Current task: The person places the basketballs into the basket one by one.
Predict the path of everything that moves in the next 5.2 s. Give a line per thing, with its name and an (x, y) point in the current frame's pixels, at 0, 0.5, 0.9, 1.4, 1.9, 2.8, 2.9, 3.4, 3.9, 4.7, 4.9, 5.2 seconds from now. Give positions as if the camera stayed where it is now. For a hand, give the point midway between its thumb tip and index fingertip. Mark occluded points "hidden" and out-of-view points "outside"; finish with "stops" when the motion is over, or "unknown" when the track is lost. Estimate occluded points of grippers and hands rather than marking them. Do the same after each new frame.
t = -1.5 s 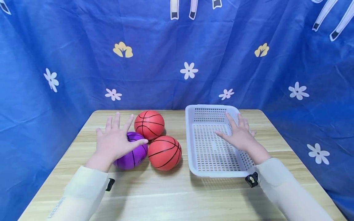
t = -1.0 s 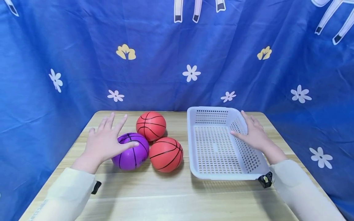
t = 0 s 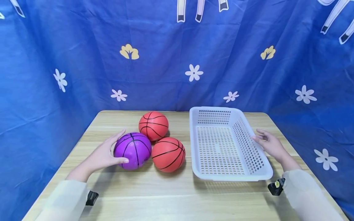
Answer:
purple basketball: (133, 151) (133, 151) (132, 151) (131, 149) (132, 133) (174, 112) (180, 111) (203, 105) (219, 111) (229, 123) (229, 126) (229, 128)
left hand: (117, 144) (117, 147) (118, 148) (116, 147) (115, 133) (159, 108) (165, 106) (188, 100) (204, 106) (215, 119) (215, 122) (215, 124)

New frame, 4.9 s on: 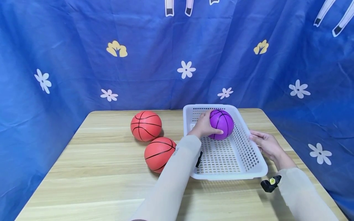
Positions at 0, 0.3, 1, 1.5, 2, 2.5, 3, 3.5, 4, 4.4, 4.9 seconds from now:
purple basketball: (221, 125) (222, 127) (217, 135) stops
red basketball: (146, 126) (146, 126) (146, 126) (146, 126) (146, 126) (146, 126) (146, 126) (145, 126) (144, 126) (142, 119) (149, 108)
left hand: (209, 120) (209, 122) (203, 112) (198, 99) (176, 93) (147, 104) (133, 118) (132, 123) (131, 124) (128, 116) (134, 105)

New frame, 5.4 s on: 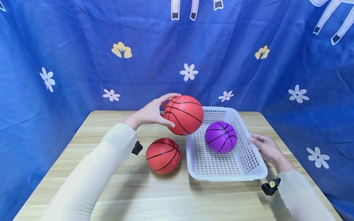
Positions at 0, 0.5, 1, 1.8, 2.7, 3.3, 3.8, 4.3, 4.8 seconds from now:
red basketball: (184, 115) (212, 138) (228, 149) (237, 153) (239, 155) stops
left hand: (168, 110) (199, 130) (216, 141) (226, 147) (226, 153) (226, 154) (217, 141) (198, 128) (171, 124)

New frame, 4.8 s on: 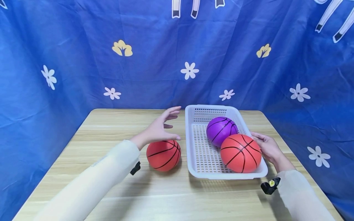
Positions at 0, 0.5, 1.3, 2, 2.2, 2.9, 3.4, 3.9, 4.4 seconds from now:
red basketball: (164, 154) (164, 154) (164, 154) (163, 146) (166, 138) (193, 132) (204, 138) (206, 140) (206, 143)
left hand: (171, 122) (156, 132) (148, 149) (148, 141) (150, 133) (178, 126) (191, 133) (194, 136) (191, 139)

